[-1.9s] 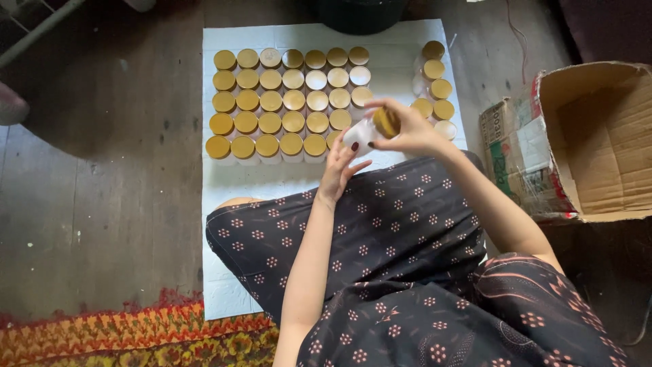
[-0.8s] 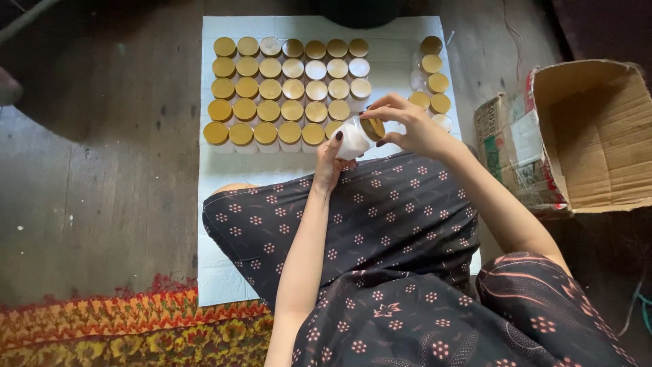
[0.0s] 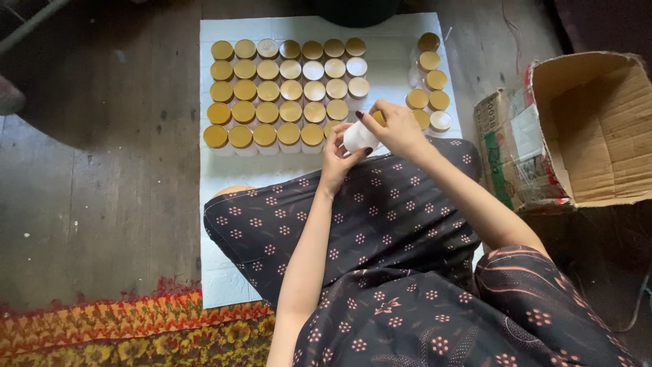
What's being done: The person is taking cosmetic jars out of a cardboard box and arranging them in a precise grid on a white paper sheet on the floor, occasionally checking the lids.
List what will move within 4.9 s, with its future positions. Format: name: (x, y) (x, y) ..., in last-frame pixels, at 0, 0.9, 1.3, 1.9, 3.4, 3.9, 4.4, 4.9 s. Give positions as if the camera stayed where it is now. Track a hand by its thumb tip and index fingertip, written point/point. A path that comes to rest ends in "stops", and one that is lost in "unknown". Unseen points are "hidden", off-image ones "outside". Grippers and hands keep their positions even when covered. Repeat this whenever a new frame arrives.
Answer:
white jar with gold lid: (364, 133) (343, 148) (349, 146) (348, 162) (365, 109) (357, 109) stops
left hand: (370, 149)/(352, 122) (329, 133)/(344, 138) (337, 143)/(341, 134) (341, 132)/(355, 151) (295, 148)/(300, 147) stops
right hand: (360, 115)/(373, 119) (347, 137)/(353, 134) (358, 126)/(366, 144) (351, 166)/(352, 152) (360, 125)/(368, 95) (360, 121)/(365, 93) (405, 110)/(414, 84) (403, 110)/(400, 92)

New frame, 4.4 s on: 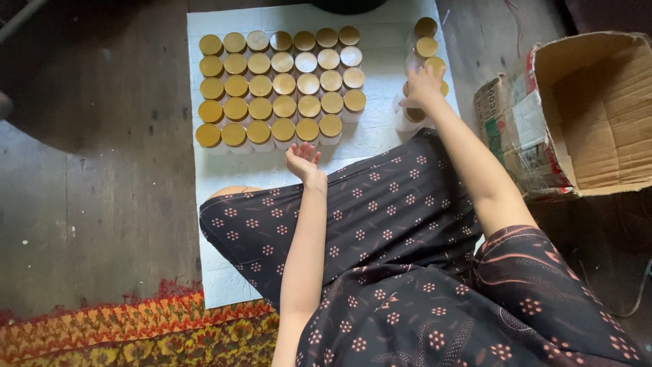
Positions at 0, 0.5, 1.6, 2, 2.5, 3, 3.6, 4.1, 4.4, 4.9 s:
white jar with gold lid: (411, 94) (407, 96) (345, 146) (347, 151) (347, 143) (345, 145) (361, 143) (342, 167) (337, 157) (331, 152)
left hand: (289, 150)/(294, 144) (293, 149)/(297, 143) (338, 136)/(344, 134) (330, 135)/(344, 142) (345, 137)/(348, 134) (343, 137)/(345, 137) (376, 156)/(351, 123) (327, 124)/(360, 147) (329, 129)/(337, 139) (323, 145)/(326, 142)
right hand: (403, 103)/(412, 75) (401, 102)/(398, 83) (364, 143)/(348, 109) (368, 148)/(344, 129) (363, 139)/(355, 105) (362, 147)/(352, 116) (362, 108)/(368, 120) (345, 177)/(350, 161) (336, 149)/(339, 135) (341, 126)/(347, 142)

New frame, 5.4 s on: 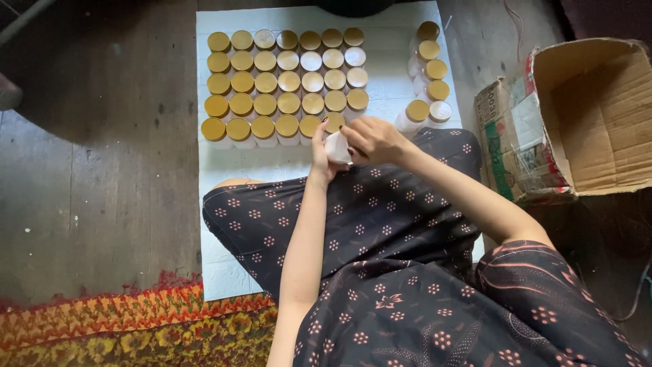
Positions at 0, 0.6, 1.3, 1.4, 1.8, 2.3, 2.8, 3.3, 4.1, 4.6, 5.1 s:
white jar with gold lid: (342, 147) (349, 139) (369, 128) (362, 129) (358, 123) (353, 120) stops
white jar with gold lid: (412, 115) (412, 115) (412, 115) (412, 115) (412, 115) (412, 115) (409, 115) (380, 118) (363, 134) (365, 130) (360, 135)
left hand: (324, 120)/(345, 135) (337, 126)/(341, 130) (312, 132)/(322, 142) (308, 128)/(323, 139) (309, 125)/(329, 136) (307, 132)/(319, 138) (313, 131)/(321, 135) (372, 143)/(360, 113) (349, 137)/(356, 137) stops
right hand: (349, 146)/(342, 127) (358, 123)/(360, 140) (364, 137)/(374, 116) (358, 140)/(367, 117) (351, 133)/(366, 114) (395, 125)/(396, 94) (409, 130)/(402, 105) (382, 138)/(377, 100) (376, 135)/(360, 108) (375, 120)/(369, 92) (374, 133)/(369, 104)

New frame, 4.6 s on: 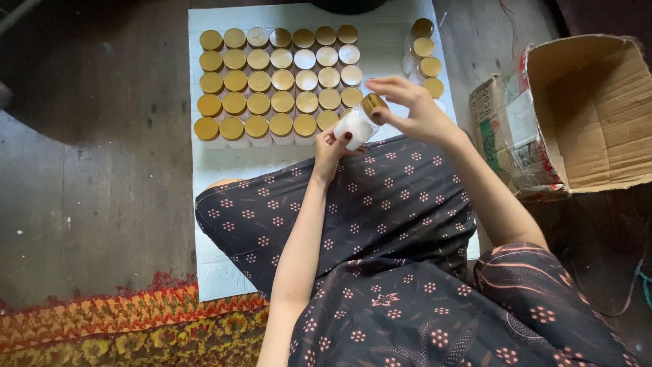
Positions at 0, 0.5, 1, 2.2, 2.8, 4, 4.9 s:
white jar with gold lid: (362, 122) (357, 128) (356, 131) (357, 131) (356, 121) (372, 126) (346, 144)
left hand: (354, 132)/(353, 125) (350, 131)/(352, 129) (329, 125)/(352, 146) (335, 126)/(352, 143) (349, 126)/(350, 123) (383, 144)/(360, 115) (333, 119)/(342, 140)
right hand: (372, 113)/(365, 85) (371, 127)/(365, 98) (375, 132)/(356, 116) (380, 132)/(357, 111) (363, 116)/(358, 85) (373, 102)/(385, 110) (354, 135)/(353, 128)

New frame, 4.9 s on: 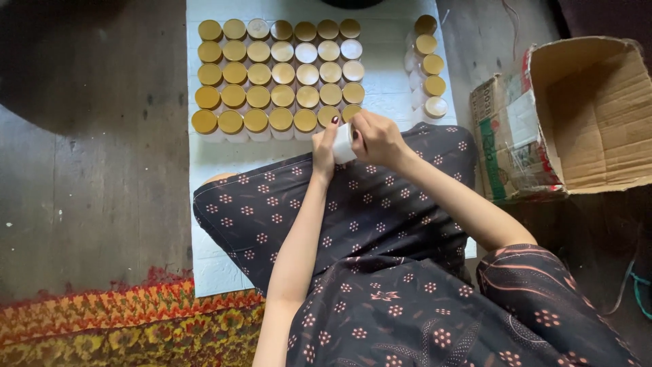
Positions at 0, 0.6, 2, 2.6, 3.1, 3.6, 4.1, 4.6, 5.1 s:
white jar with gold lid: (347, 142) (351, 132) (363, 124) (387, 27) (374, 27) (369, 34) stops
white jar with gold lid: (432, 110) (432, 110) (432, 110) (432, 110) (432, 110) (432, 110) (432, 106) (408, 104) (376, 120)
left hand: (334, 116)/(343, 137) (339, 121)/(345, 116) (343, 115)/(347, 116) (362, 140)/(350, 156) (365, 136)/(356, 155) (363, 137)/(354, 156) (359, 143)/(352, 162) (386, 145)/(371, 106) (379, 142)/(359, 108)
right hand: (355, 133)/(354, 126) (367, 107)/(369, 120) (357, 136)/(373, 108) (378, 41)/(396, 11) (362, 35)/(378, 11) (442, 54)/(454, 44) (416, 113)/(440, 105) (401, 118)/(413, 95) (387, 125)/(383, 89)

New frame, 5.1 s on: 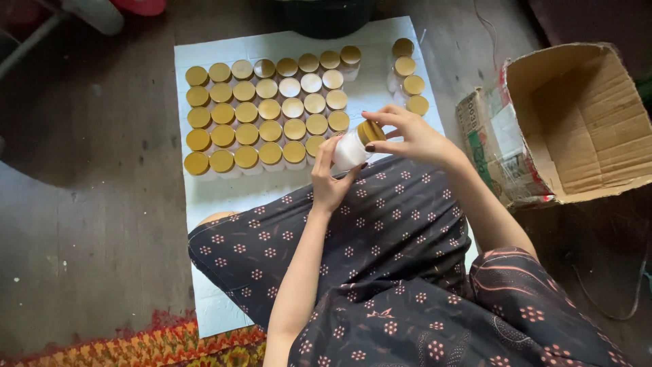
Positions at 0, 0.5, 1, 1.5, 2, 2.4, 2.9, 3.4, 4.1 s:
white jar with gold lid: (358, 144) (355, 151) (361, 150) (359, 152) (356, 157) (343, 169) (342, 163) (343, 168) (342, 162)
left hand: (365, 163)/(342, 134) (364, 169)/(344, 137) (368, 166)/(347, 138) (370, 167)/(348, 140) (305, 146)/(333, 137) (332, 143)/(342, 163) (349, 158)/(334, 152) (315, 138)/(350, 154) (341, 154)/(335, 153)
right hand: (369, 147)/(362, 114) (373, 152)/(358, 123) (374, 117)/(393, 152) (361, 127)/(370, 133) (362, 154)/(361, 135) (350, 171)/(341, 149) (355, 140)/(358, 156) (355, 169)/(345, 147) (356, 152)/(355, 149)

